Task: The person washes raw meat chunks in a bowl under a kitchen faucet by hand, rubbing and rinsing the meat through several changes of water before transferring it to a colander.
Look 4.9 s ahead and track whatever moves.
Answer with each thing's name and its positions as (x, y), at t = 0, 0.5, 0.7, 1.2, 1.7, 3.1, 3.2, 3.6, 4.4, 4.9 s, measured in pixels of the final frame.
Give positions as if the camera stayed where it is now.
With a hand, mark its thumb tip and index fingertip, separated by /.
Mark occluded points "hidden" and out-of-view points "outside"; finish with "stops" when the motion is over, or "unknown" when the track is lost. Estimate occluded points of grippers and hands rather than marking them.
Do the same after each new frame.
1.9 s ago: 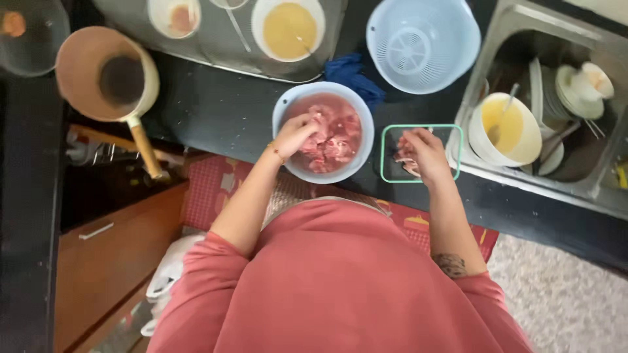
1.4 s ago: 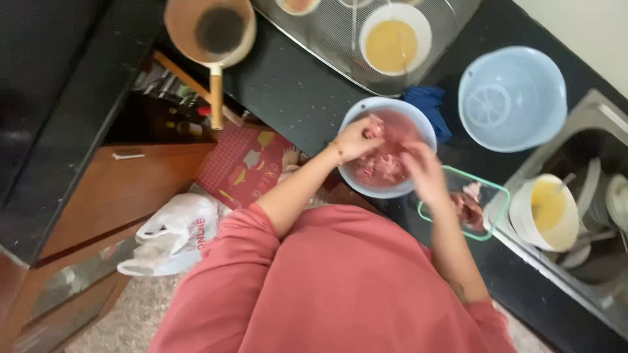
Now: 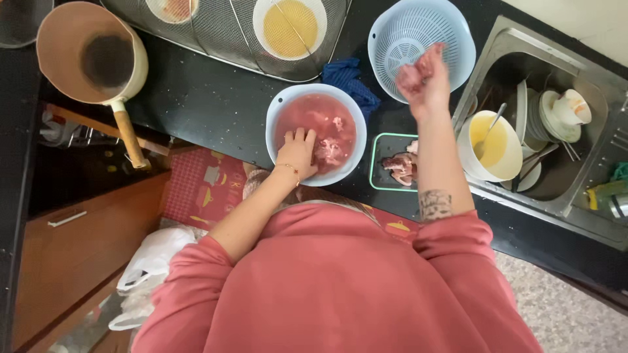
marbled raw meat chunk: hidden (317, 150) (309, 151) (315, 143) (327, 130) (345, 137) (344, 138) (358, 125) (419, 59) (419, 59)
left hand: (314, 165)/(311, 138) (310, 145)/(307, 141) (307, 145)/(304, 131) (304, 119)/(309, 121) (312, 115)/(325, 127) (325, 130)/(324, 121) (322, 132)/(322, 125) (316, 138)/(310, 123) (304, 139)/(304, 128) (317, 143)/(310, 129)
right hand: (437, 43)/(426, 73) (313, 155)/(315, 138) (308, 174)/(308, 150) (316, 149)/(316, 132) (329, 124)/(330, 112) (341, 129)/(345, 124) (338, 131)/(341, 122) (354, 122)/(357, 114) (328, 129)/(324, 119) (331, 142)/(328, 122)

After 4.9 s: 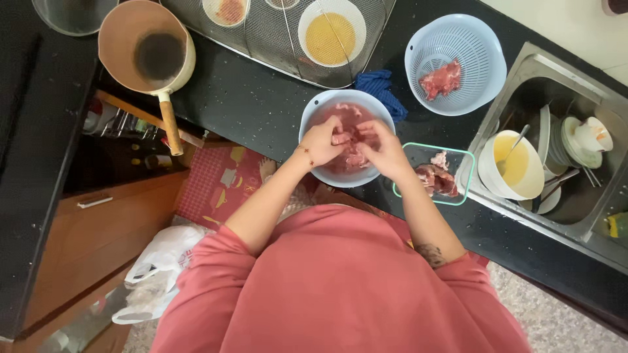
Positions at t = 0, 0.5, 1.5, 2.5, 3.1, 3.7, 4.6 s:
marbled raw meat chunk: (446, 77) (446, 77) (446, 77) (446, 77) (452, 73) (451, 74) (462, 65)
fatty raw meat chunk: (352, 140) (350, 136) (366, 142) (469, 56) stops
large red raw meat chunk: hidden hidden hidden (355, 153) (355, 153) (356, 153) (359, 123)
left hand: (345, 146)/(338, 132) (354, 131)/(350, 119) (331, 117)/(335, 117) (340, 157)/(336, 147) (338, 159)/(337, 152) (344, 152)/(343, 144) (365, 124)/(362, 104)
right hand: (360, 145)/(358, 126) (345, 153)/(348, 127) (379, 119)/(357, 126) (462, 93)/(466, 80) (447, 79)/(451, 74) (449, 75)/(446, 73) (377, 131)/(377, 133)

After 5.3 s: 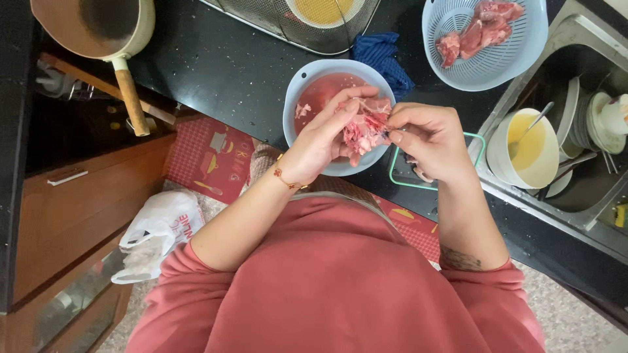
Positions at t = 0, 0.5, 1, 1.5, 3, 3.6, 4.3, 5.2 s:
large red raw meat chunk: (366, 126) (375, 97) (365, 123) (476, 61) (460, 57) stops
ragged pink raw meat chunk: hidden hidden hidden (357, 133) (341, 145) (339, 127) (344, 128) (339, 129)
left hand: (356, 101)/(375, 90) (357, 105)/(360, 64) (367, 108)/(356, 115) (355, 151)/(348, 127) (332, 127)/(332, 112) (347, 139)/(343, 114) (335, 120)/(335, 120) (329, 106)/(331, 110)
right hand: (385, 134)/(386, 136) (390, 120)/(397, 99) (373, 122)/(358, 128) (483, 59)/(495, 53) (345, 145)/(352, 134) (353, 118)/(351, 109) (352, 134)/(349, 108) (351, 136)/(345, 111)

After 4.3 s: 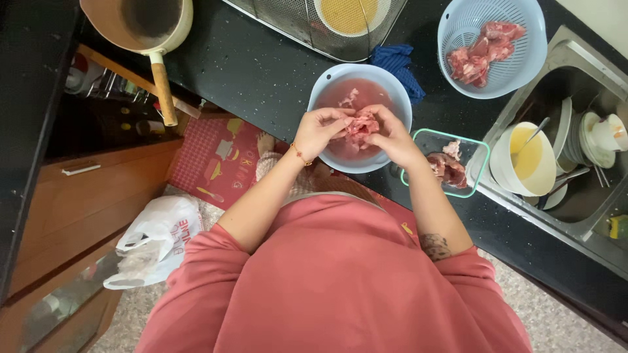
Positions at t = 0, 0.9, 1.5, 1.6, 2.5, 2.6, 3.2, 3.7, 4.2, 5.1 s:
ragged pink raw meat chunk: (360, 128) (355, 130) (361, 136) (362, 136) (355, 128) (356, 125) (362, 130) (378, 124) (369, 121) (374, 127)
left hand: (353, 119)/(353, 120) (347, 107)/(349, 111) (346, 122)/(345, 123) (344, 119)/(342, 123) (354, 120)/(354, 124) (351, 123)/(348, 125) (360, 125)/(356, 129) (350, 122)/(352, 120) (354, 128)/(354, 129) (361, 125)/(359, 127)
right hand: (366, 136)/(365, 111) (365, 137)/(360, 114) (372, 141)/(365, 125) (372, 141)/(363, 126) (356, 126)/(364, 124) (358, 126)/(365, 125) (364, 124)/(369, 122) (382, 124)/(384, 122) (375, 126)/(370, 118) (384, 126)/(372, 117)

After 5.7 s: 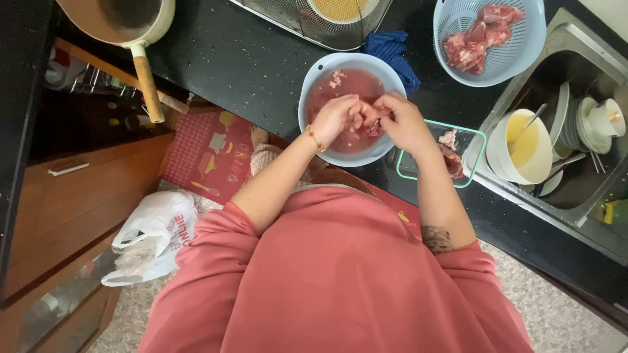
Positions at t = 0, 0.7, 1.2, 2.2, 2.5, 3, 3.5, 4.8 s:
ragged pink raw meat chunk: (368, 118) (368, 122) (382, 125) (378, 125) (416, 105) (462, 25) (462, 25) hidden
pink and white raw meat chunk: hidden hidden hidden hidden hidden hidden (348, 143) (356, 125)
left hand: (357, 98)/(353, 109) (358, 119)/(353, 116) (344, 111)/(342, 102) (364, 121)/(361, 122) (341, 111)/(339, 112) (344, 125)/(349, 117) (335, 121)/(333, 123) (343, 117)/(342, 111)
right hand: (383, 118)/(374, 109) (376, 121)/(367, 115) (392, 124)/(386, 117) (387, 123)/(379, 116) (414, 110)/(404, 101) (405, 90)/(403, 78) (348, 121)/(350, 109) (350, 143)/(359, 119)

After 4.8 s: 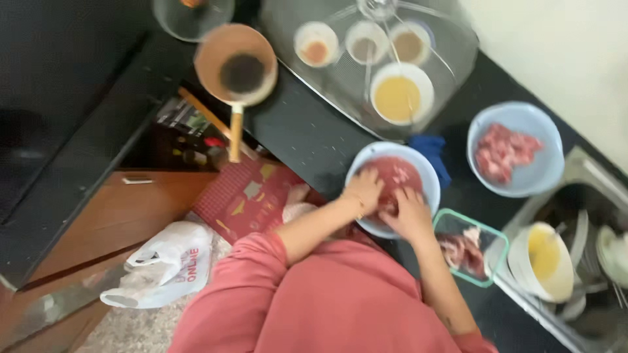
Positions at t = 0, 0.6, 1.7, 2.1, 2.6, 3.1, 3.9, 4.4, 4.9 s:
pink and white raw meat chunk: (389, 201) (389, 203) (401, 200) (402, 198) (403, 193) (514, 149) (505, 154) stops
left hand: (380, 192)/(379, 186) (382, 192)/(380, 194) (381, 180)/(392, 178) (382, 180)/(390, 177) (380, 180)/(388, 170) (377, 192)/(386, 178) (384, 192)/(384, 189) (383, 196)/(385, 191) (379, 196)/(384, 183)
right hand: (381, 215)/(392, 196) (392, 208)/(399, 201) (408, 203)/(410, 197) (408, 200)/(411, 194) (410, 194)/(408, 189) (498, 157)/(521, 149) (368, 208)/(381, 182) (359, 202)/(378, 183) (378, 201)/(384, 192)

